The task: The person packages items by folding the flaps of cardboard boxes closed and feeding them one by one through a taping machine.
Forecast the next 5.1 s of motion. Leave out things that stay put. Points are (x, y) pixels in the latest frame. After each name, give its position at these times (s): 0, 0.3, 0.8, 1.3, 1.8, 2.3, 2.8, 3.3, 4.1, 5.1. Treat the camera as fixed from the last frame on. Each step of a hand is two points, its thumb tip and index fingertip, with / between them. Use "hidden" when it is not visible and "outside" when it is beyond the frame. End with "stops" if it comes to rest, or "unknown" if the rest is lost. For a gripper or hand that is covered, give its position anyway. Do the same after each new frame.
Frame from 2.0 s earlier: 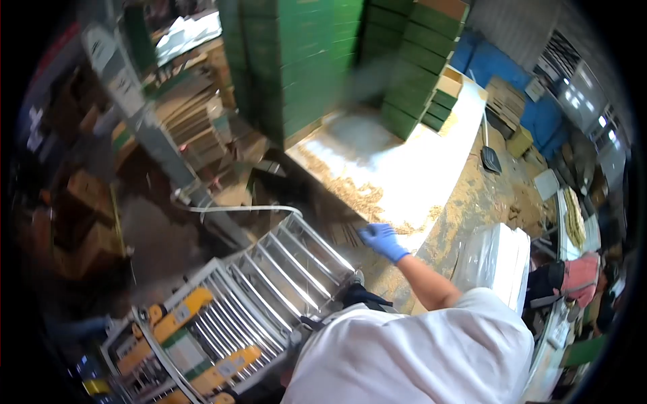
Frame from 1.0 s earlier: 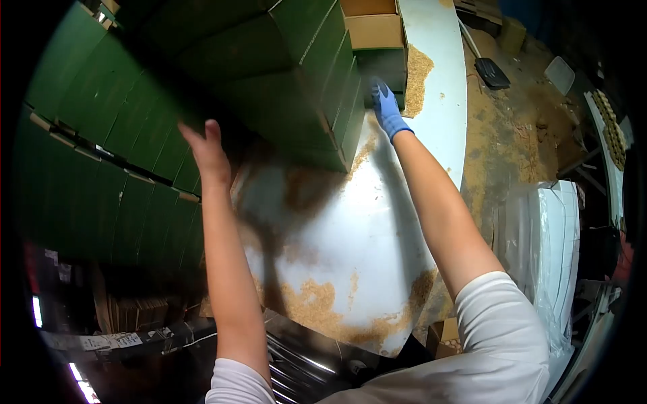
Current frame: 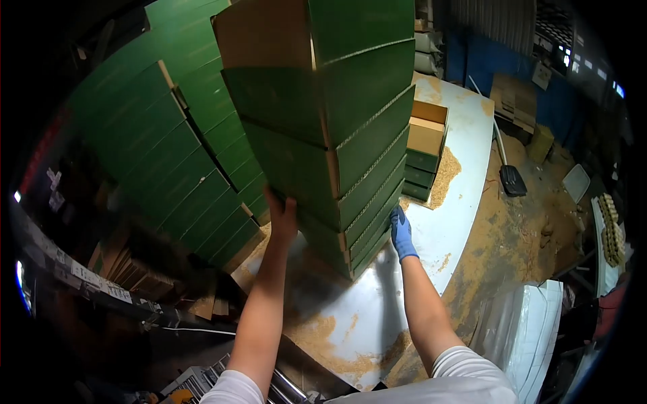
green cardboard box: (318, 30) (233, 81) (96, 221) (81, 162) hidden outside outside outside outside outside
green cardboard box: (329, 106) (304, 164) (160, 337) (160, 337) (160, 337) hidden hidden hidden hidden hidden
green cardboard box: (339, 167) (312, 228) (230, 350) stops
green cardboard box: (344, 204) (327, 256) (331, 259) stops
green cardboard box: (348, 229) (334, 275) stops
green cardboard box: (351, 246) (339, 288) stops
green cardboard box: (353, 259) (335, 311) (312, 352) stops
green cardboard box: (355, 269) (338, 318) (317, 358) stops
left hand: (292, 197)/(273, 179) (243, 243)/(245, 222) (85, 201)/(157, 189) (47, 219)/(58, 193) unknown
right hand: (393, 209)/(394, 204) (381, 264)/(385, 256) (462, 108)/(379, 149) (324, 49)/outside unknown

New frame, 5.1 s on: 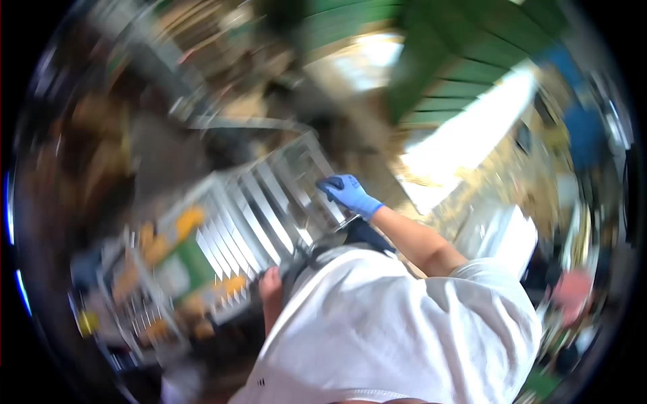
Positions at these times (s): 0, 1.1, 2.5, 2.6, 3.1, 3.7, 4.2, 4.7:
green cardboard box: hidden hidden (229, 243) (223, 244) (209, 261) (185, 271) (179, 270) (173, 279)
left hand: (275, 269)/(277, 268) outside (258, 240)/(238, 231) (248, 232)/(231, 223) (251, 235)/(250, 223) (223, 250)/(209, 246) (296, 335)/(290, 332) (319, 335)/(320, 334)

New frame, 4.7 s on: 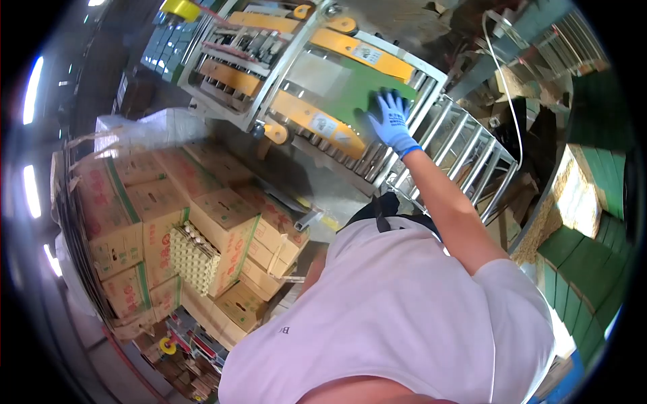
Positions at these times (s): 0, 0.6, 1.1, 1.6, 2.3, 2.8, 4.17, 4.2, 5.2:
green cardboard box: (370, 103) (518, 235) hidden hidden hidden hidden hidden hidden hidden
left hand: (333, 259)/(333, 257) (566, 267)/(581, 254) unknown
right hand: (367, 116)/(379, 92) (559, 342)/(565, 353) unknown

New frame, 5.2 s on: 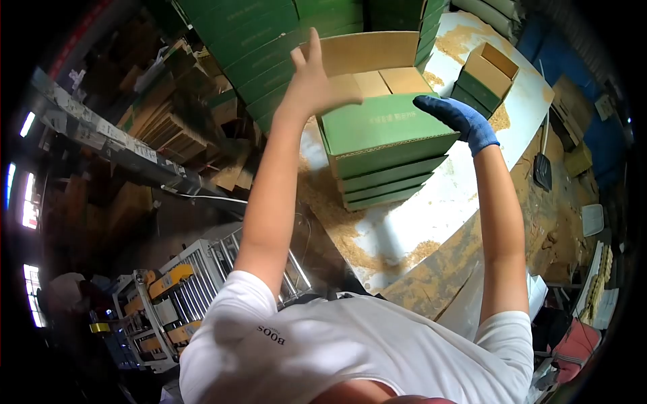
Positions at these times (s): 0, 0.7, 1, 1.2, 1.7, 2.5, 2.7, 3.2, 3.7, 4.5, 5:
green cardboard box: (382, 113) (376, 117) (305, 132) (211, 233) (200, 300) (177, 311) (170, 312) (170, 312) hidden hidden hidden
green cardboard box: (388, 162) (388, 162) (388, 162) (388, 162) (388, 162) (388, 162) (388, 162) (388, 162) (369, 132) (365, 139) (260, 199)
left hand: (359, 97)/(312, 31) (324, 129)/(335, 115) (276, 173)/(289, 153) (208, 250)/(216, 233) (223, 362)/(221, 359) (271, 374)/(272, 374) (235, 350)/(238, 352) (327, 229)/(296, 168) (356, 141)/(293, 113) (330, 146)/(330, 134) (219, 252)/(225, 251)
right hand: (425, 97)/(414, 102) (427, 73)/(410, 75) (452, 73)/(426, 55) (380, 116)/(363, 107) (207, 282)/(211, 277) (193, 297)/(201, 286) (214, 295)/(213, 290) (445, 186)/(479, 162) (404, 119)/(424, 112) (399, 99)/(392, 108) (394, 104)/(385, 100)

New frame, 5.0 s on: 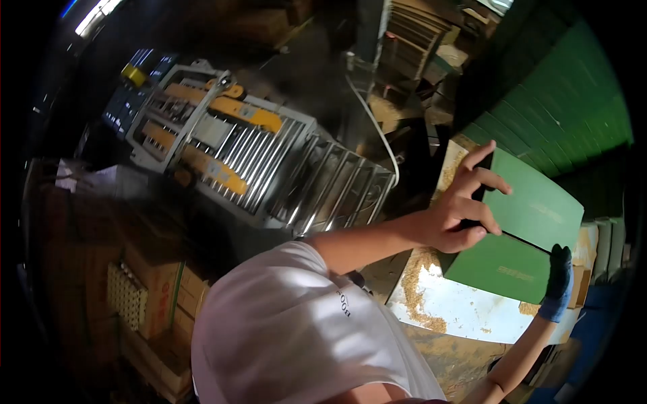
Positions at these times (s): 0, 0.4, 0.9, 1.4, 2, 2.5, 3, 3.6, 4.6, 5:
green cardboard box: (518, 230) (278, 163) (220, 130) (222, 141) hidden hidden hidden hidden hidden hidden
green cardboard box: (499, 254) (499, 254) (499, 254) (499, 254) (515, 246) (508, 254) (531, 279) (291, 167) (219, 131) (219, 131)
left hand: (483, 231)/(484, 236) (229, 183)/(227, 172) (188, 250)/(188, 246) (386, 219)/(403, 199) (524, 217)/(527, 216) (503, 265)/(507, 249) (518, 281)/(523, 240) (252, 165)/(246, 152) (340, 201)/(345, 198) (396, 276)/(397, 274)
right hand: (561, 256)/(557, 245) (317, 167)/(319, 160) (246, 146)/(260, 149) (487, 288)/(507, 297) (514, 261)/(529, 254) (543, 256)/(522, 257) (553, 292)/(551, 285) (309, 174)/(315, 168) (409, 245)/(410, 241) (481, 350)/(480, 345)

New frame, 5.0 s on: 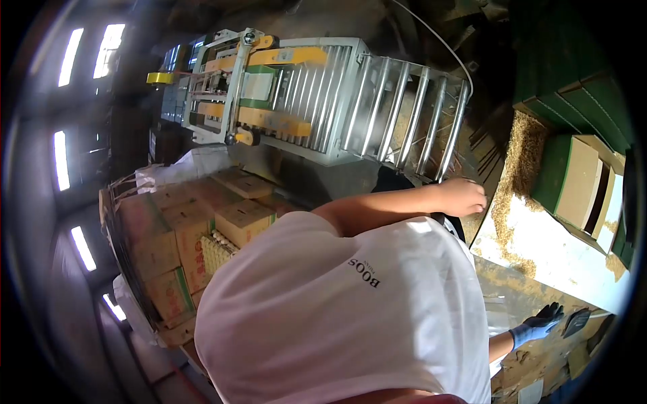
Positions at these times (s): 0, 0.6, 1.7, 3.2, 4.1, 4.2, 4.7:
green cardboard box: (584, 187) (584, 187) (585, 190) (587, 204) (445, 144) (406, 125) (335, 94)
left hand: (480, 210)/(481, 207) (509, 182)/(501, 150) (575, 185)/(562, 160) (580, 205)/(568, 166) (411, 135)/(398, 105) (375, 113)/(371, 98) (282, 148)/(284, 144)
right hand: (560, 314)/(562, 307) (614, 272)/(619, 263) unknown

